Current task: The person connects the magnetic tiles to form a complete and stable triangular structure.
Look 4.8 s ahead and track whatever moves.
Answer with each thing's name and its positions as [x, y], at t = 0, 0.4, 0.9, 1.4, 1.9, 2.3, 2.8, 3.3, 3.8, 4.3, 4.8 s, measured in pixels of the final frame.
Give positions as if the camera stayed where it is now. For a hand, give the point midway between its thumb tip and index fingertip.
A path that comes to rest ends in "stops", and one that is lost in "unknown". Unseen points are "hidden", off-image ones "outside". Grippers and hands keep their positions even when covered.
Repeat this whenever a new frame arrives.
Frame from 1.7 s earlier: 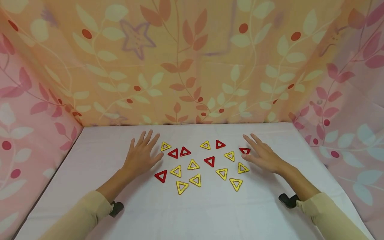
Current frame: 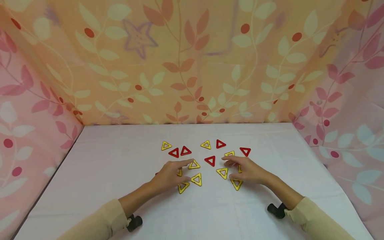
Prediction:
yellow and red triangular magnetic tile: [223, 173] [223, 173] [221, 175] [219, 176] [215, 177] [214, 177] [213, 178] [213, 177] [213, 177] [211, 177] [209, 177]
yellow and red triangular magnetic tile: [197, 179] [197, 179] [197, 179] [198, 179] [199, 179] [201, 178] [203, 179] stops
left hand: [192, 171] [197, 176] [199, 177] [199, 176] [201, 175] [202, 174] [204, 175] [205, 175] [205, 174] stops
right hand: [224, 169] [223, 171] [221, 174] [218, 177] [214, 179] [213, 179] [212, 179] [212, 179] [212, 179] [209, 179] [206, 179]

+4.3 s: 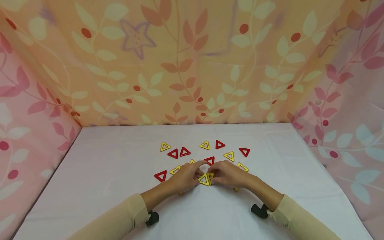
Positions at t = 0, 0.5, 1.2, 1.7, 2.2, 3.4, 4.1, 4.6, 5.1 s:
yellow and red triangular magnetic tile: [181, 193] [181, 193] [181, 193] [181, 187] [182, 188] [197, 187] [201, 188] stops
left hand: [204, 174] [203, 173] [191, 169] [181, 180] [181, 184] [196, 185] [200, 186] stops

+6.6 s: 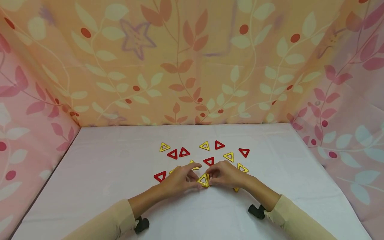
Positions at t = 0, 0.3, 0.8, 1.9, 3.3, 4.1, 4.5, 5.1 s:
yellow and red triangular magnetic tile: [172, 172] [172, 172] [172, 172] [172, 172] [172, 172] [172, 172] [175, 173] [181, 177]
left hand: [202, 178] [203, 175] [204, 173] [202, 175] [203, 179] [184, 165] [175, 168] [181, 173]

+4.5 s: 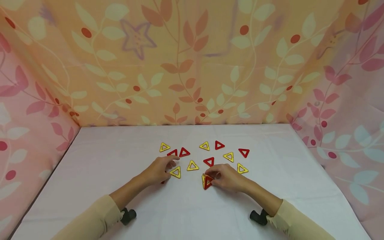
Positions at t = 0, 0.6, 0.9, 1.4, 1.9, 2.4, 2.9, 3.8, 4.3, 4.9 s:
yellow and red triangular magnetic tile: [176, 173] [181, 177] [186, 180] [191, 181] [196, 182] [198, 182] [199, 183] [199, 182] [200, 181] [202, 181]
left hand: [175, 168] [181, 173] [185, 175] [191, 176] [195, 177] [196, 178] [198, 178] [198, 178] [200, 175] [203, 174]

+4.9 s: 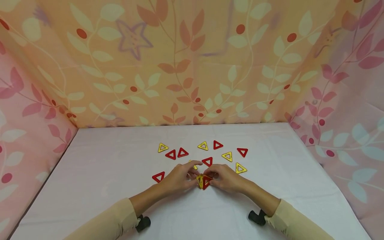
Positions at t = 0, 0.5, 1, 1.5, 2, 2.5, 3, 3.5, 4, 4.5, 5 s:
yellow and red triangular magnetic tile: hidden hidden hidden hidden hidden hidden [208, 180] [207, 184] [206, 192] [206, 196] [206, 199]
yellow and red triangular magnetic tile: [204, 181] [204, 181] [205, 181] [205, 182] [204, 182] [204, 182] [205, 182] [204, 187] [203, 195] [203, 200] [203, 203]
yellow and red triangular magnetic tile: [206, 181] [206, 182] [206, 182] [205, 182] [205, 183] [205, 182] [205, 182] [204, 187] [203, 195] [203, 200] [203, 203]
yellow and red triangular magnetic tile: [200, 181] [201, 181] [202, 181] [202, 181] [201, 181] [201, 180] [202, 180] [201, 185] [200, 193] [200, 196] [199, 199]
left hand: [201, 174] [202, 174] [204, 174] [204, 174] [204, 174] [204, 175] [203, 177] [202, 181] [200, 191] [200, 197] [199, 201]
right hand: [205, 181] [205, 181] [204, 181] [206, 181] [206, 182] [206, 182] [207, 184] [207, 187] [206, 194] [205, 198] [205, 201]

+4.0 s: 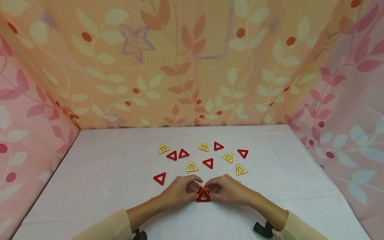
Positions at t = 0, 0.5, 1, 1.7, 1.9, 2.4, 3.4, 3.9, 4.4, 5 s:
yellow and red triangular magnetic tile: [207, 193] [207, 197] [206, 200] stops
yellow and red triangular magnetic tile: [203, 196] [204, 200] [203, 203] stops
yellow and red triangular magnetic tile: [203, 196] [204, 200] [203, 203] stops
yellow and red triangular magnetic tile: [200, 193] [201, 197] [200, 200] stops
yellow triangular magnetic tile: [191, 167] [191, 167] [191, 167] [191, 167] [191, 167] [191, 167] [192, 170] [191, 172] [194, 175] [197, 178]
yellow triangular magnetic tile: [238, 183] [238, 183] [238, 183] [238, 183] [238, 183] [234, 186] [231, 184] [224, 181] [217, 178] [211, 178]
left hand: [201, 191] [201, 197] [200, 201] [197, 197] [193, 186] [189, 168] [193, 168] [192, 170] [194, 172] [198, 175]
right hand: [207, 195] [206, 198] [206, 201] [214, 195] [224, 187] [235, 186] [229, 186] [223, 184] [215, 180] [209, 180]

